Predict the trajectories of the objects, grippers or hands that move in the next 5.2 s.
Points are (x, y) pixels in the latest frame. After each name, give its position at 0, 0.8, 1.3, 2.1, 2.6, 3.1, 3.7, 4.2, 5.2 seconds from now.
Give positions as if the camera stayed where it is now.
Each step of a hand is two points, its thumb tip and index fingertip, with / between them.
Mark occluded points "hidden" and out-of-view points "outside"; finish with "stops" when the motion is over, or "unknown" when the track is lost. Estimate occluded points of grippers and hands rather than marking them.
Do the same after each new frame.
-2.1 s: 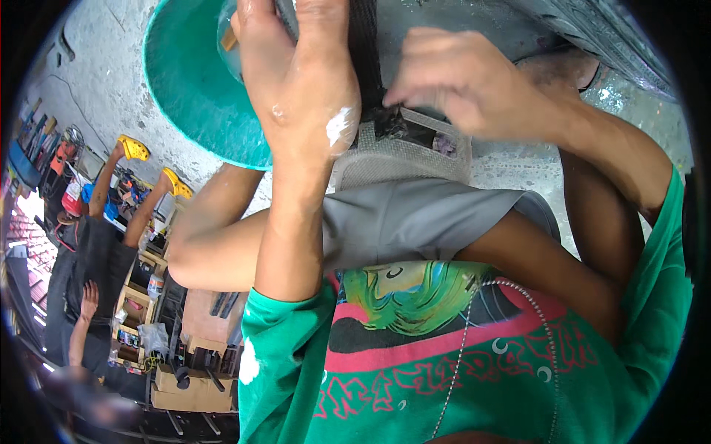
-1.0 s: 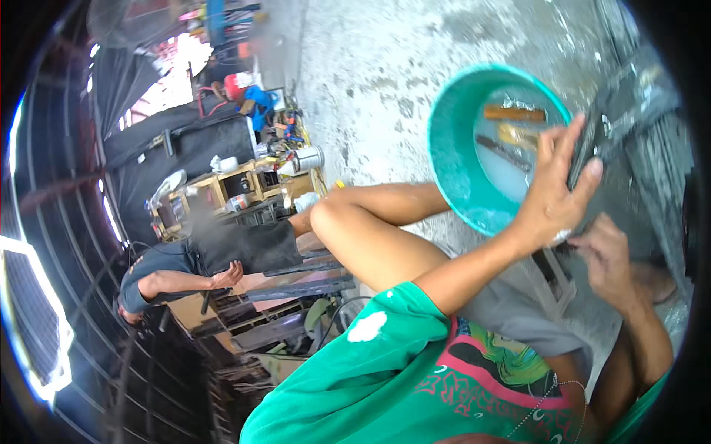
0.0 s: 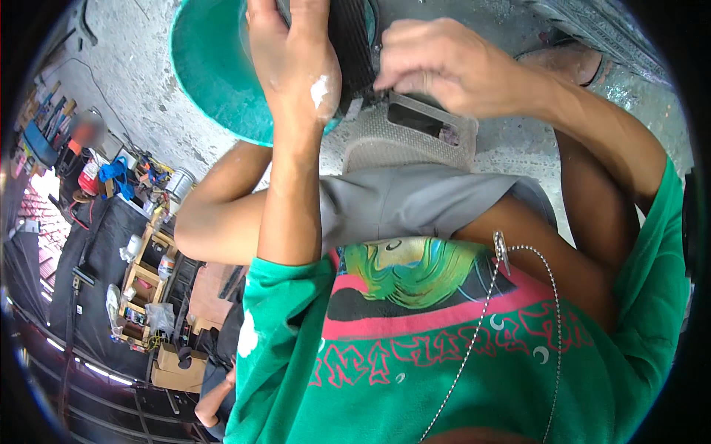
long curved gray-black bumper trim: (349, 44) (336, 30) (341, 51) (359, 23) hidden hidden hidden outside (320, 2)
folded black sandpaper: hidden hidden hidden (379, 147) (370, 106) (363, 77) (371, 89) (354, 92) (349, 70)
right hand: (401, 78)/(393, 73) (432, 63)/(392, 41) (396, 46)/(390, 44) (361, 135)/(369, 123) (350, 115)/(366, 75) (349, 103)/(385, 59) (362, 109)/(382, 119) (350, 111)/(369, 121) (336, 99)/(358, 94)

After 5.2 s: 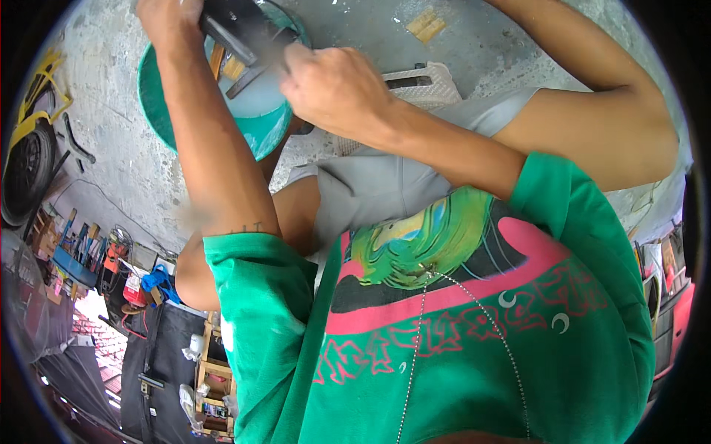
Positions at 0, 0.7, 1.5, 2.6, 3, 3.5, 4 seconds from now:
long curved gray-black bumper trim: (239, 28) (238, 30) (244, 39) (255, 39) (245, 31) hidden hidden
folded black sandpaper: (278, 53) (276, 60) (276, 59) (287, 56) (324, 43) (312, 26) (301, 13)
left hand: outside outside outside outside outside outside/(141, 0) (209, 53)/(212, 52)
right hand: (280, 80)/(300, 70) (285, 88)/(303, 77) (281, 76)/(304, 76) (288, 74)/(306, 73) (324, 77)/(354, 83) (327, 101)/(344, 103) (300, 30)/(291, 51)

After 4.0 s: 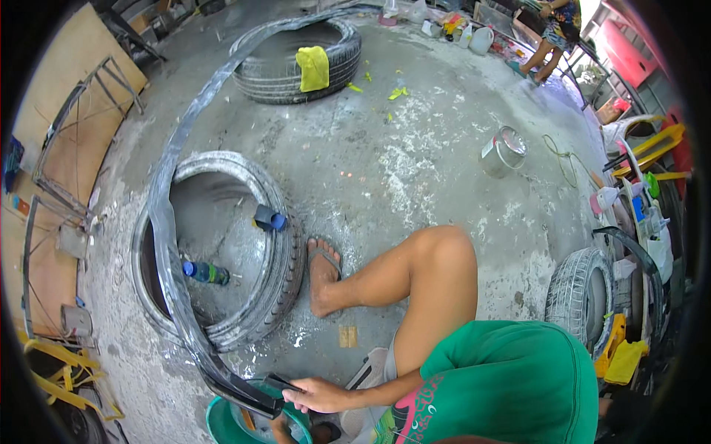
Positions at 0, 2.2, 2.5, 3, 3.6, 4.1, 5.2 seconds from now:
folded black sandpaper: (280, 383) (200, 389) (200, 390) (199, 384) (202, 397) (201, 401) (197, 409)
left hand: (242, 408)/(244, 406) (204, 394)/(199, 398) (202, 391)/(197, 395) (197, 387)/(193, 393) (200, 399)/(194, 404) (212, 395)/(203, 399) (214, 381)/(202, 386)
right hand: (284, 393)/(288, 402) outside/(287, 440) outside/(294, 443) outside/(278, 435) outside/(278, 441) outside (313, 436)/(288, 425)

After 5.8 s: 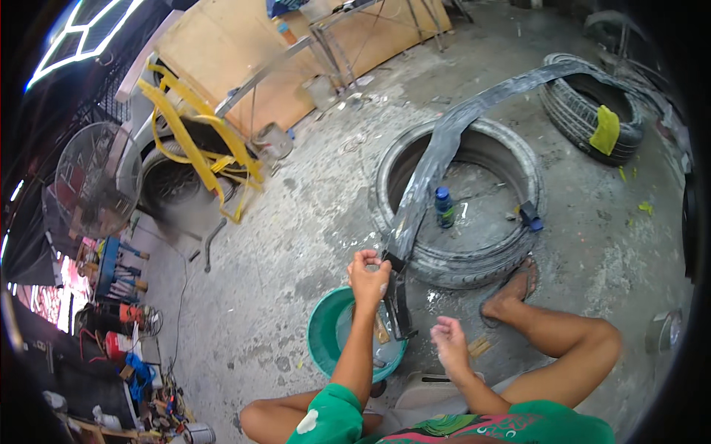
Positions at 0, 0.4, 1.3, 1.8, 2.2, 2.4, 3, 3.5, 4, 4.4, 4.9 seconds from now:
left hand: (386, 264)/(374, 256) (382, 267)/(369, 258) (318, 356)/(314, 323) (322, 349)/(316, 318) (326, 355)/(321, 320) (312, 352)/(306, 316) (306, 353)/(306, 319) (307, 353)/(304, 317) (307, 353)/(301, 320) (303, 347)/(303, 318) (303, 348)/(304, 318)
right hand: (431, 331)/(438, 320) (424, 335)/(428, 325) (469, 346)/(471, 319) (493, 299)/(489, 267) (460, 311)/(451, 284) (466, 306)/(458, 279) (484, 300)/(477, 273) (486, 300)/(481, 274) (481, 307)/(481, 280) stops

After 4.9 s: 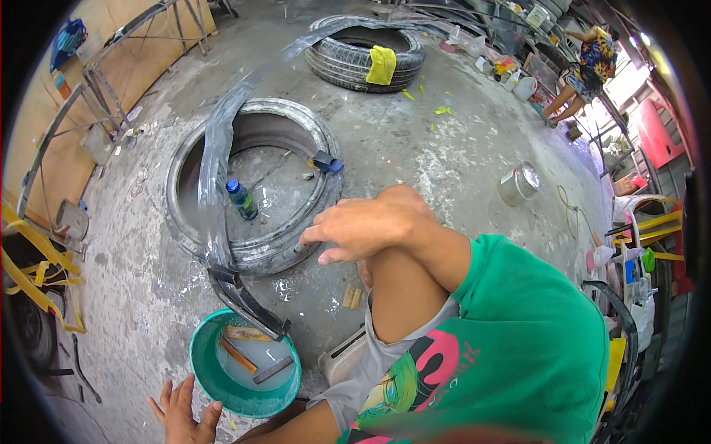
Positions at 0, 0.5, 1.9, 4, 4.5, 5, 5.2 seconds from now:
long curved gray-black bumper trim: (235, 98) (235, 98) (235, 98) (235, 98) (235, 98) (250, 257) (263, 311)
yellow cloth: (381, 65) (381, 65) (381, 65) hidden hidden (266, 265) (299, 293)

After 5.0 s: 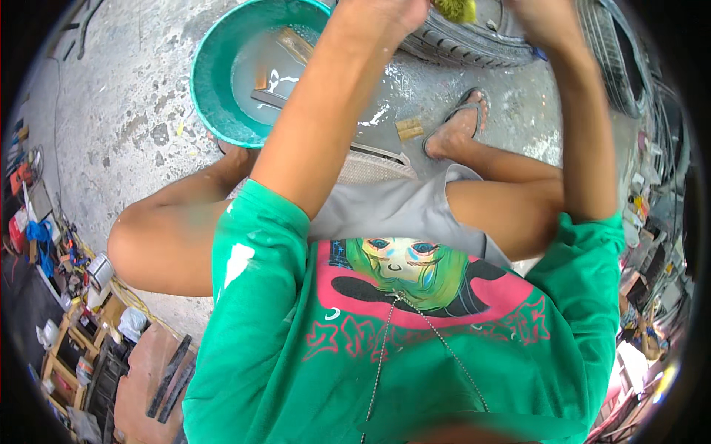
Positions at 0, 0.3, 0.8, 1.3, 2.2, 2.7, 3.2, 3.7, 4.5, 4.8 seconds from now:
long curved gray-black bumper trim: outside (348, 44) (357, 47) (357, 64) outside outside stops
yellow cloth: (453, 9) (418, 74) (344, 129) (359, 113) (387, 87) (495, 89) (654, 189) (679, 211) (666, 210) (667, 172)

